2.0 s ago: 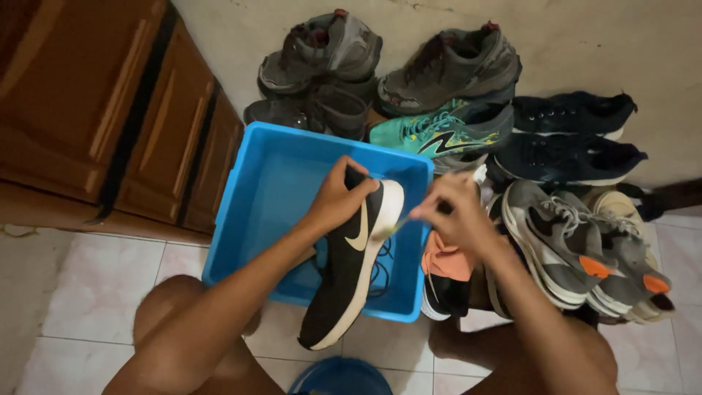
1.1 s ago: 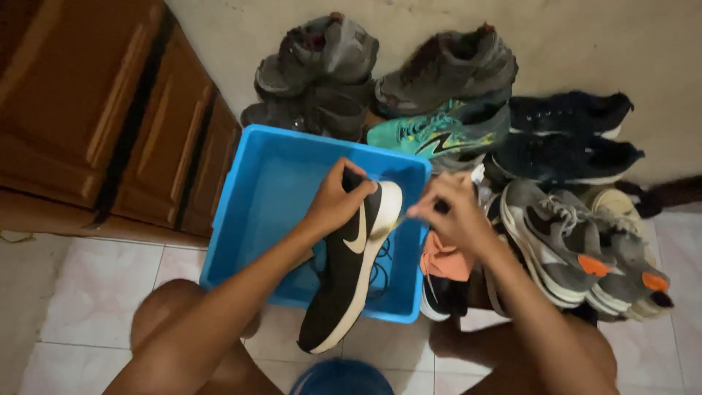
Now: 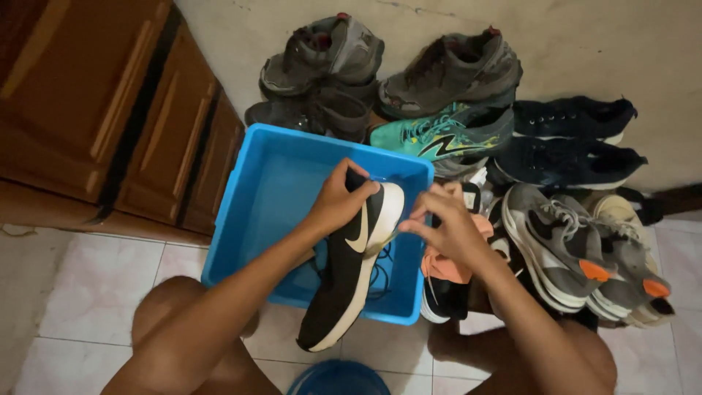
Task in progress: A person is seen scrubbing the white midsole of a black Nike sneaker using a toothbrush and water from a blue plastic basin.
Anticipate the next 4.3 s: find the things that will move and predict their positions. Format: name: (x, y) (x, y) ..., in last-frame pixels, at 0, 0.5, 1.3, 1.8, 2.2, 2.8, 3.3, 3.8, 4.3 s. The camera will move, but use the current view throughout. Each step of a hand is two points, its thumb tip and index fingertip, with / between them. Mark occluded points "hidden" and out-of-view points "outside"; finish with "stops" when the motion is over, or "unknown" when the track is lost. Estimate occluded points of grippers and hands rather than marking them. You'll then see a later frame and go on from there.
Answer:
black Nike sneaker with white midsole: (351, 262) (352, 262) (353, 250) stops
toothbrush: (404, 229) (404, 229) (412, 224) (421, 209) (409, 223) (408, 225) (398, 237) (406, 221) (417, 207)
left hand: (378, 188)/(367, 179) (374, 186)/(365, 179) (368, 169)/(358, 163) stops
right hand: (397, 231)/(416, 221) (399, 228)/(419, 220) (410, 220)/(425, 216) (419, 207)/(436, 202) (406, 220)/(424, 212) (403, 222)/(420, 218) (396, 237)/(414, 228) (405, 216)/(422, 213) (416, 206)/(437, 202)

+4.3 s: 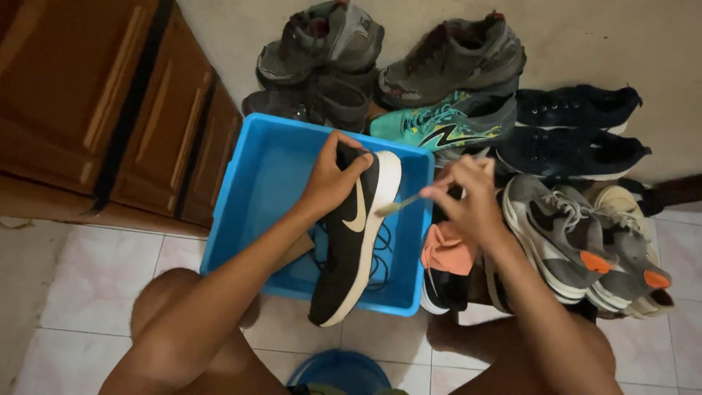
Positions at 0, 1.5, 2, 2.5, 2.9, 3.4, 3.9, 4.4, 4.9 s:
black Nike sneaker with white midsole: (354, 235) (350, 224) (340, 190) (327, 146) (311, 147) (301, 158) (309, 169) (310, 171) (309, 162)
toothbrush: (419, 196) (442, 174) (398, 197) (388, 169) (390, 177) (390, 203) (388, 209) (373, 222) (352, 238)
left hand: (369, 156)/(360, 148) (352, 147)/(341, 141) (294, 121)/(283, 124) (350, 157)/(312, 129) (330, 155)/(292, 131) (322, 165)/(282, 144) (332, 179)/(292, 152) (331, 178)/(296, 154) (325, 170)/(292, 149)
right hand: (418, 195)/(439, 191) (447, 169)/(460, 178) (388, 224)/(396, 231) (364, 198)/(378, 203) (389, 194)/(381, 198) (391, 227)/(391, 203) (394, 227)/(386, 199) (386, 257)/(372, 220) (365, 287)/(351, 240)

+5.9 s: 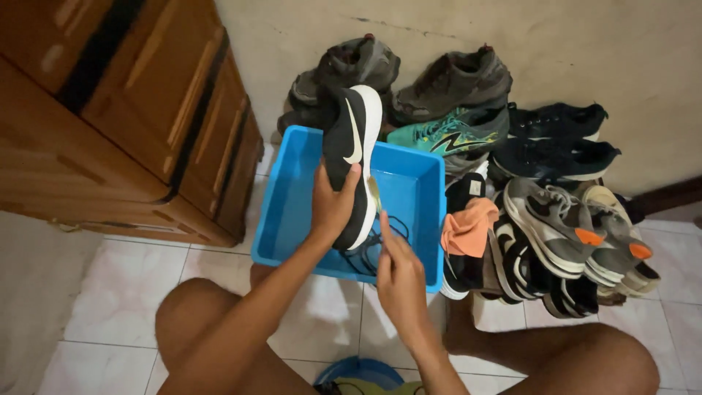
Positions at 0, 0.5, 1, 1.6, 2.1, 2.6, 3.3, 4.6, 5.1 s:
black Nike sneaker with white midsole: (351, 166) (356, 168) (360, 175) (364, 174) (355, 167) (349, 165) (344, 160) (346, 160) (342, 156)
toothbrush: (382, 212) (383, 218) (388, 203) (387, 215) (382, 198) (382, 219) (377, 225) (376, 189) (374, 201)
left hand: (357, 169)/(339, 153) (365, 165)/(340, 143) (353, 170)/(329, 136) (357, 171)/(330, 132) (349, 165)/(344, 130) (344, 163)/(337, 130) (340, 159)/(331, 127) (341, 159)/(333, 124) (335, 154)/(326, 119)
right hand: (386, 255)/(382, 216) (384, 255)/(384, 218) (390, 237)/(389, 201) (389, 255)/(387, 218) (386, 242)/(382, 201) (386, 259)/(383, 219) (383, 263)/(379, 223) (385, 222)/(380, 188) (379, 235)/(375, 200)

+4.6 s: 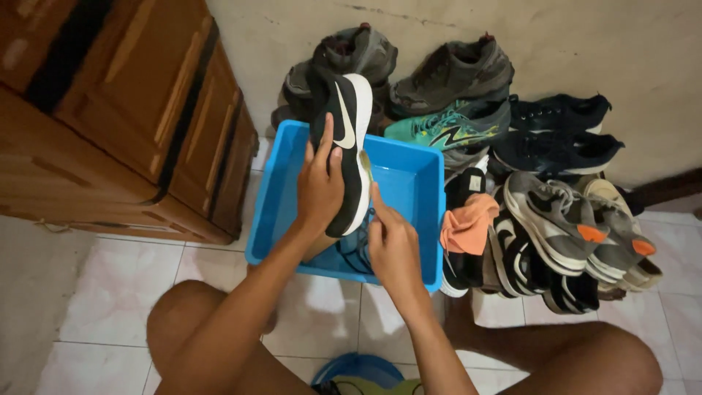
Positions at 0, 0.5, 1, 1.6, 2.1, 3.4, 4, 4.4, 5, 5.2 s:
black Nike sneaker with white midsole: (342, 154) (338, 149) (347, 157) (345, 164) (349, 162) (357, 165) stops
toothbrush: (373, 184) (370, 196) (373, 188) (378, 206) (383, 187) (386, 190) (386, 201) (390, 189) (391, 198) (390, 191)
left hand: (337, 152)/(328, 115) (330, 147)/(321, 110) (341, 155)/(332, 118) (340, 158)/(332, 118) (340, 158)/(330, 121) (344, 163)/(341, 126) stops
right hand: (382, 218)/(377, 183) (376, 232)/(372, 196) (381, 221)/(377, 184) (381, 234)/(378, 195) (395, 221)/(389, 186) (396, 229)/(390, 192) (390, 245)/(387, 210) (392, 233)/(390, 196) (396, 242)/(392, 203) (396, 234)/(392, 194)

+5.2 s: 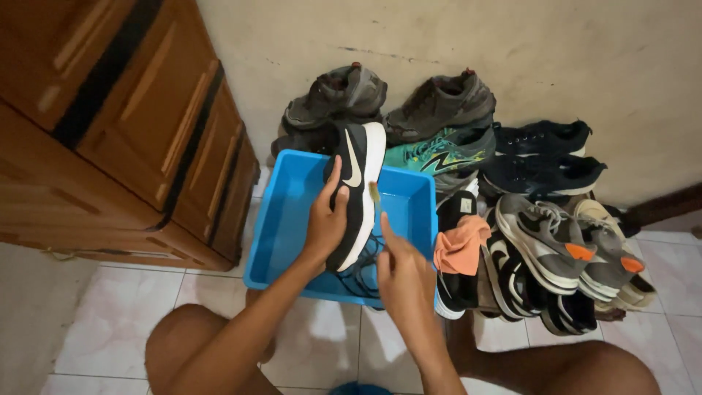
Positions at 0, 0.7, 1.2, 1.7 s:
toothbrush: (383, 213) (376, 218) (377, 218) (378, 196)
right hand: (390, 253)/(384, 216) (383, 258)/(377, 222) (384, 253)/(378, 218) (385, 230)/(381, 196)

